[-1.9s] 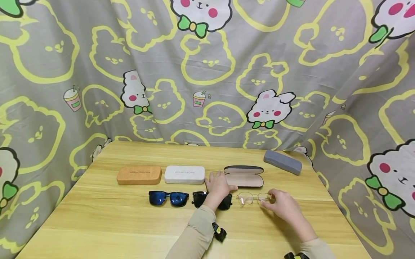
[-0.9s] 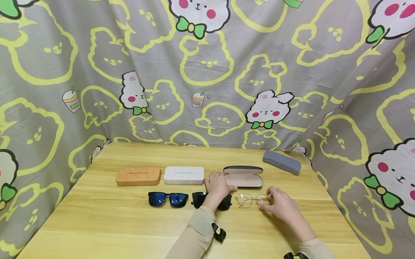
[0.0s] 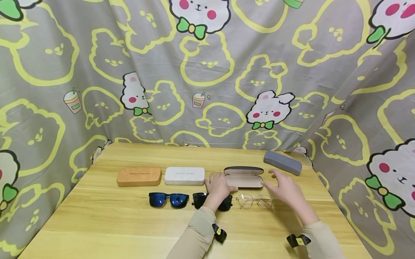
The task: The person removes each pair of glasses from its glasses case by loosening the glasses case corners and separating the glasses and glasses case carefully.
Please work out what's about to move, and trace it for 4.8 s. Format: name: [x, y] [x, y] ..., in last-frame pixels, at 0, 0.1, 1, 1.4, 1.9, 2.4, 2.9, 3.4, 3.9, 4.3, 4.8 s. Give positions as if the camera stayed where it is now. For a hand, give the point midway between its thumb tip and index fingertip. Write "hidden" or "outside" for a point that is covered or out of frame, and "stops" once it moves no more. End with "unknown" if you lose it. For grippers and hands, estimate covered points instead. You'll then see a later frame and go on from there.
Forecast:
right hand: [267, 178] [267, 175] [260, 164] [257, 165] [255, 169] [253, 172] [253, 176] [253, 179] [253, 179] stops

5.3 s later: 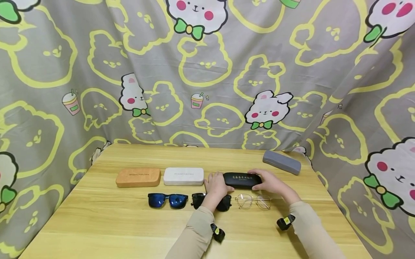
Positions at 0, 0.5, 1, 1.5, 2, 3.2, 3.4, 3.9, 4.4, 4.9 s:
left hand: [229, 182] [231, 177] [240, 174] [255, 168] [268, 161] [276, 160] [276, 160] [274, 161] [273, 162] [276, 165]
right hand: [251, 181] [258, 178] [268, 174] [282, 168] [292, 166] [295, 165] [296, 166] [297, 168] [301, 171] [301, 170]

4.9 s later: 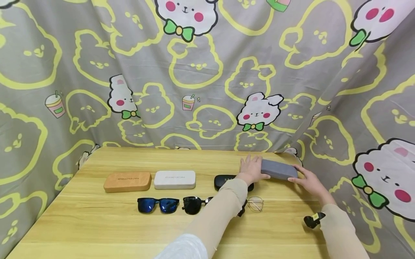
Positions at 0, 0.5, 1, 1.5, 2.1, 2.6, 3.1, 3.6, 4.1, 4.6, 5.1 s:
blue-grey glasses case: [277, 170] [280, 173] [285, 180] [288, 188] stops
left hand: [268, 167] [270, 169] [275, 180] [277, 190] [275, 187] [276, 189] stops
right hand: [292, 171] [295, 173] [303, 179] [304, 187] [303, 190] stops

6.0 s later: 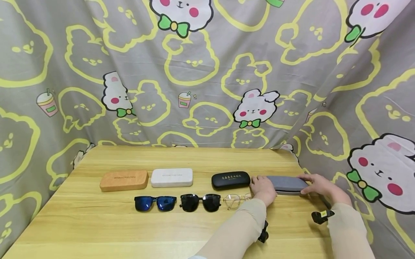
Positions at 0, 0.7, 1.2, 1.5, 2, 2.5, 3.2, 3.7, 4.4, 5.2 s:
right hand: [301, 186] [303, 185] [303, 183] [302, 183] [302, 181] [303, 180] [303, 180] [304, 178] [303, 177] [301, 174]

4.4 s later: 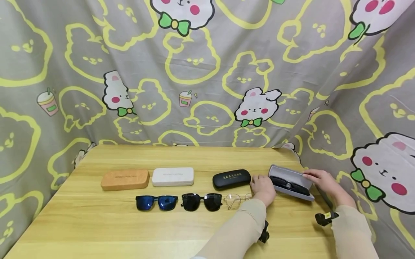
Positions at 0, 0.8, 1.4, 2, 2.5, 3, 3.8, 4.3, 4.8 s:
right hand: [304, 176] [303, 173] [303, 173] [309, 171] [308, 179] [304, 181] [298, 186] stops

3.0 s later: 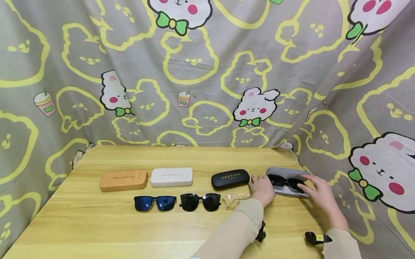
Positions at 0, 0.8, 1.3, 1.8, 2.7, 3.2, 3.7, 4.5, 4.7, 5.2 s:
narrow black sunglasses: [286, 183] [287, 183] [287, 182] [287, 182] [292, 182] [293, 182] [294, 182] [298, 185] [300, 186] [301, 192]
right hand: [302, 181] [297, 186] [296, 186] [295, 185] [300, 186] [302, 186] [303, 186] [307, 188] [309, 190] [311, 196]

